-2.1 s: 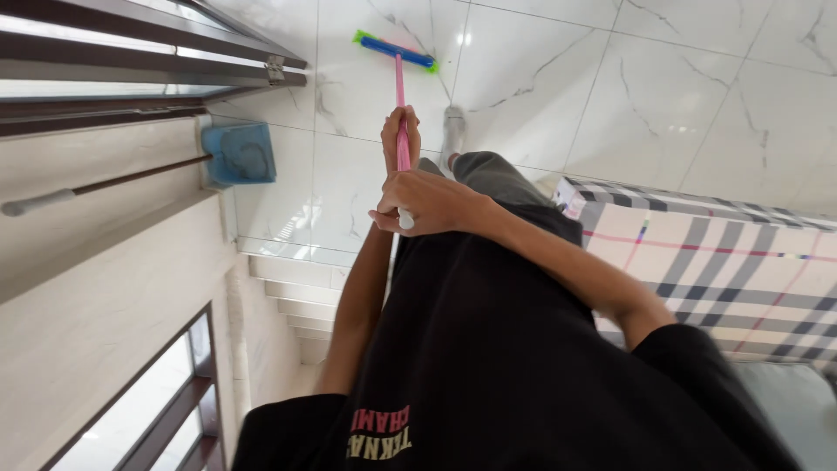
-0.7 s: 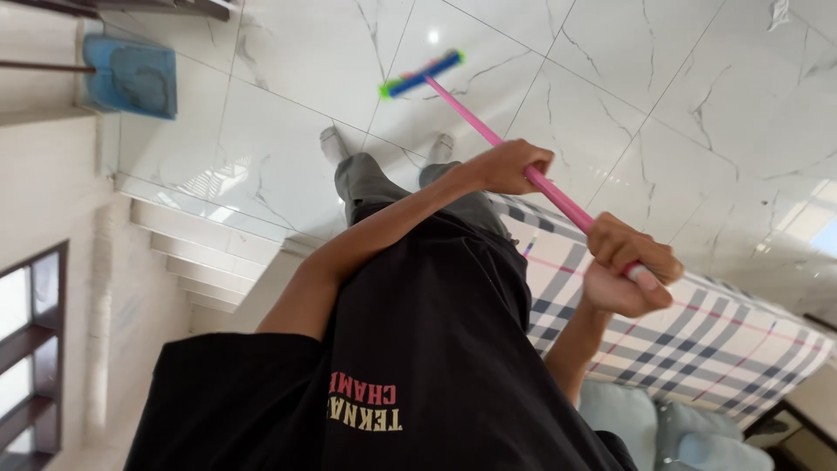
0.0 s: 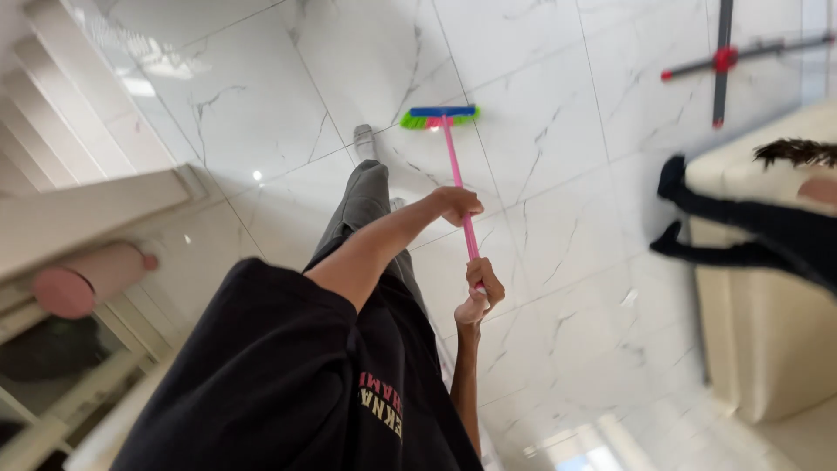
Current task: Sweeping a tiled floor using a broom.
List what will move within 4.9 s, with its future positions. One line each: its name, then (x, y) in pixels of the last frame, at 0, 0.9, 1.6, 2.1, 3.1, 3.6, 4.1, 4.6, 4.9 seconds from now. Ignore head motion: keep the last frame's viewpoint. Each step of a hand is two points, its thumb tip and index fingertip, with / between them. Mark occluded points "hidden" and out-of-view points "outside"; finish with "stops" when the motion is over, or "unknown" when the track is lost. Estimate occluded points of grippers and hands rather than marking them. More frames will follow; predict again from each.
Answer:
broom with pink handle and green bristles: (456, 173) (176, 33) (482, 37) outside outside outside outside outside outside
left hand: (460, 221)/(461, 218) (262, 25)/(255, 26) (524, 62)/(516, 64) outside outside outside outside outside outside
right hand: (473, 292)/(476, 291) (201, 18)/(242, 56) (587, 33)/(596, 55) outside outside outside outside outside outside

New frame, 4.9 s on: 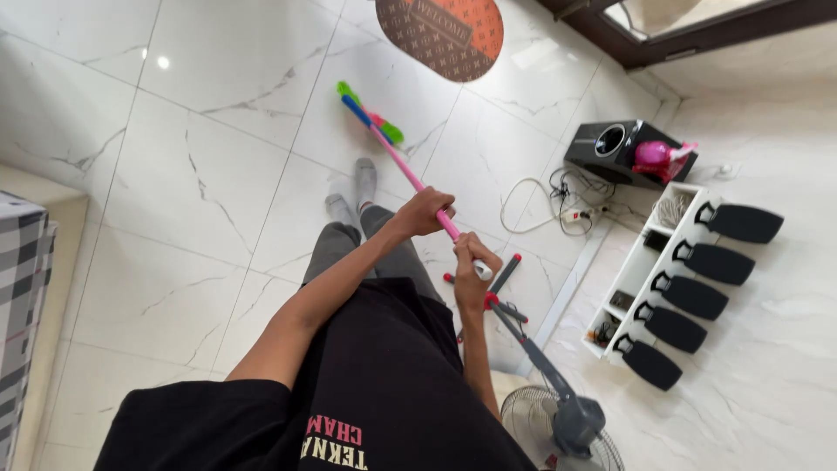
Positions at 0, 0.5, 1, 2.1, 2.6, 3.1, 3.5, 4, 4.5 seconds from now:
broom with pink handle and green bristles: (409, 175) (532, 227) (513, 226) (537, 230) (485, 278) (492, 326) (438, 338) (521, 382) (500, 369)
left hand: (455, 215)/(443, 214) (565, 269)/(546, 265) (539, 262)/(534, 256) (558, 259)/(550, 257) (517, 308)/(506, 305) (515, 353)/(515, 346) (466, 360)/(465, 353) (547, 399)/(536, 396) (522, 384)/(515, 379)
right hand: (465, 241)/(465, 259) (558, 300)/(552, 314) (562, 279)/(560, 289) (584, 276)/(576, 279) (532, 350)/(526, 359) (524, 379)/(515, 387) (479, 397)/(476, 406) (561, 451)/(555, 459) (529, 423)/(525, 436)

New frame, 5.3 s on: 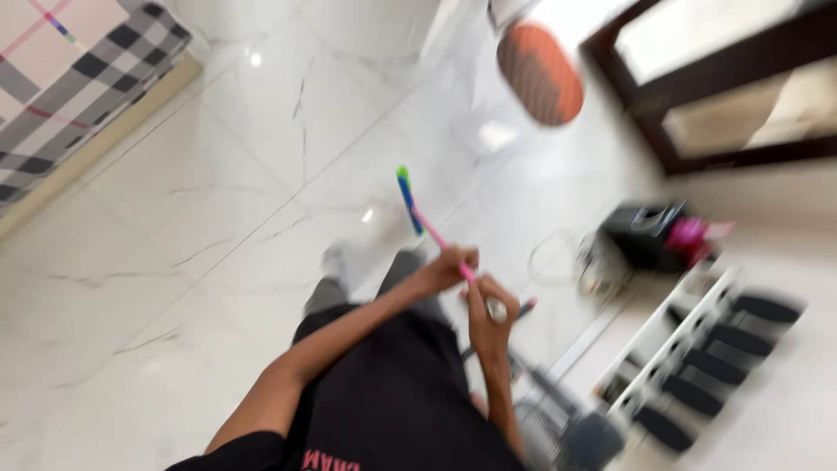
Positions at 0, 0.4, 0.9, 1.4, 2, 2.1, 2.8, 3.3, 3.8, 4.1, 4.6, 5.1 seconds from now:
broom with pink handle and green bristles: (435, 237) (529, 176) (496, 157) (466, 222) (412, 362) (405, 388) (395, 330) (498, 395) (477, 309) (556, 356) (669, 392) (665, 345)
left hand: (481, 268)/(471, 264) (559, 201)/(558, 198) (533, 146)/(526, 148) (499, 206)/(494, 217) (424, 330)/(434, 343) (416, 362)/(428, 368) (407, 269)/(412, 277) (479, 355)/(491, 355) (460, 257)/(468, 261) (533, 298)/(539, 301) (634, 353)/(644, 352) (631, 311)/(643, 310)
right hand: (475, 281)/(478, 296) (572, 182)/(567, 195) (551, 139)/(566, 147) (552, 275)/(560, 255) (488, 407)/(498, 377) (479, 431)/(481, 403) (456, 349)/(470, 337) (548, 394)/(544, 379) (526, 299)/(537, 288) (630, 359)/(641, 347) (737, 381)/(731, 375) (725, 325)/(719, 316)

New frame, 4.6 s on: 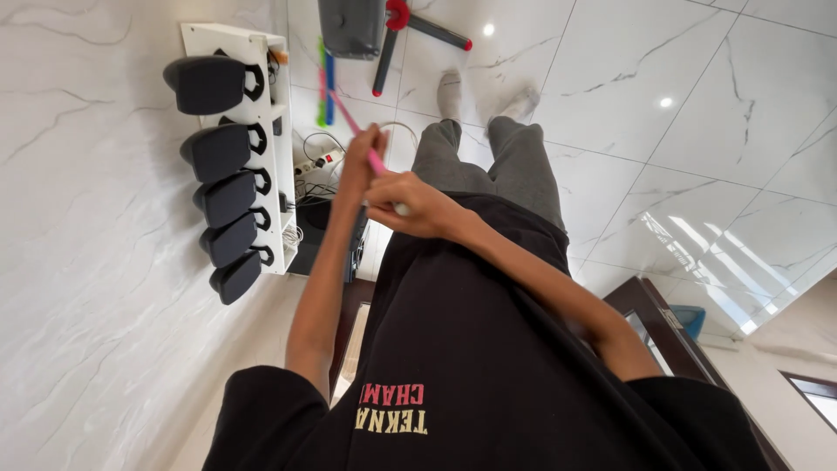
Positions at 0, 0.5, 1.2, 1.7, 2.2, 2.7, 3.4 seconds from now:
broom with pink handle and green bristles: (353, 127) (379, 172) (527, 222) (594, 267) (474, 216) (611, 222) (610, 6)
left hand: (388, 134)/(378, 144) (412, 173)/(398, 182) (545, 219)/(530, 221) (624, 267)/(602, 264) (498, 201)/(485, 209) (636, 232)/(625, 228) (616, 36)/(591, 49)
right hand: (371, 214)/(384, 215) (394, 246)/(412, 251) (538, 290)/(552, 302) (601, 327)/(613, 344) (481, 295)/(501, 304) (646, 284)/(648, 289) (620, 84)/(617, 119)

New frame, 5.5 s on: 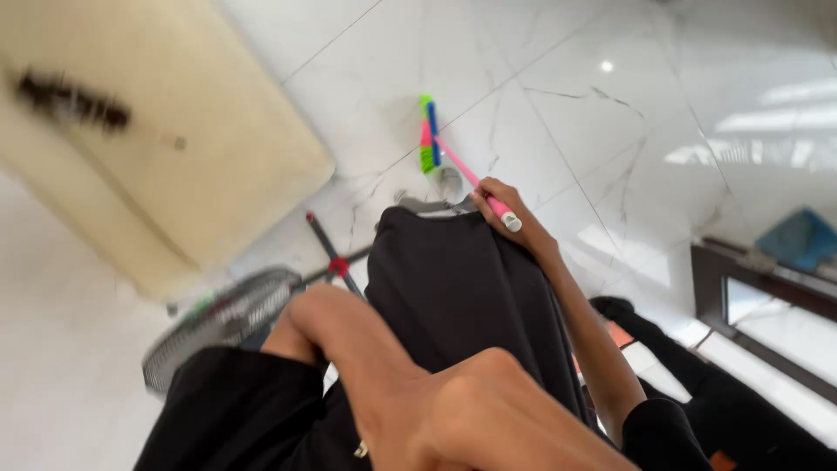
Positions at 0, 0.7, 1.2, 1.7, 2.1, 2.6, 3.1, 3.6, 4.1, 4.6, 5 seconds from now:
broom with pink handle and green bristles: (464, 171) (497, 182) (525, 202) (502, 218) (464, 266) (463, 322) (548, 370) (657, 393) (648, 352) (730, 353) (740, 342)
right hand: (470, 196)/(479, 201) (505, 205)/(506, 205) (526, 227)/(521, 220) (467, 256)/(456, 240) (424, 334)/(451, 333) (462, 365)/(480, 361) (602, 455)/(614, 439) outside (725, 452)/(735, 447) (790, 466)/(810, 461) (810, 440)/(830, 428)

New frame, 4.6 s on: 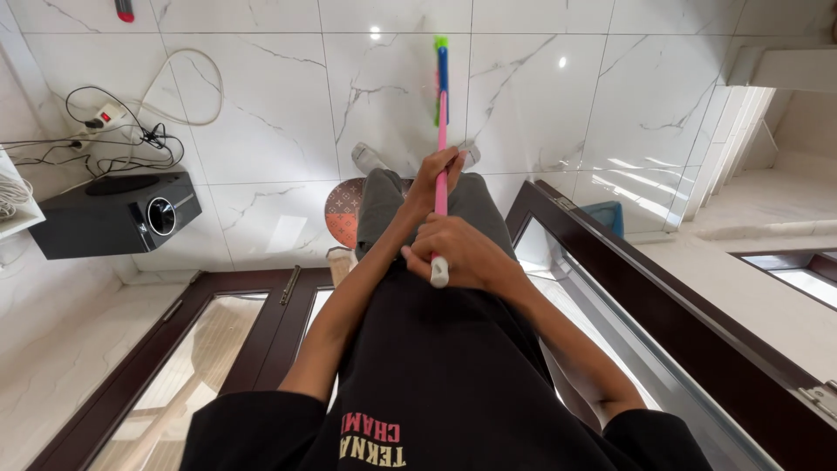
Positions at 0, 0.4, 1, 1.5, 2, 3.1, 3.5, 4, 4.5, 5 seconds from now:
broom with pink handle and green bristles: (442, 137) (467, 162) (563, 140) (337, 99) (467, 102) (631, 175) (546, 190) (461, 205) (530, 170) (547, 179)
left hand: (465, 154)/(451, 163) (467, 167)/(454, 184) (544, 168)/(533, 177) (345, 108)/(330, 125) (485, 123)/(467, 128) (605, 180)/(593, 187) (528, 207)/(515, 217) (457, 212)/(448, 222) (519, 180)/(515, 191) (522, 186)/(506, 199)
right hand: (408, 254)/(432, 261) (454, 261)/(481, 261) (517, 281)/(525, 282) (319, 194)/(336, 199) (437, 173)/(450, 208) (578, 284)/(572, 272) (522, 340)/(529, 332) (446, 307)/(445, 302) (496, 275)/(489, 266) (515, 297)/(513, 289)

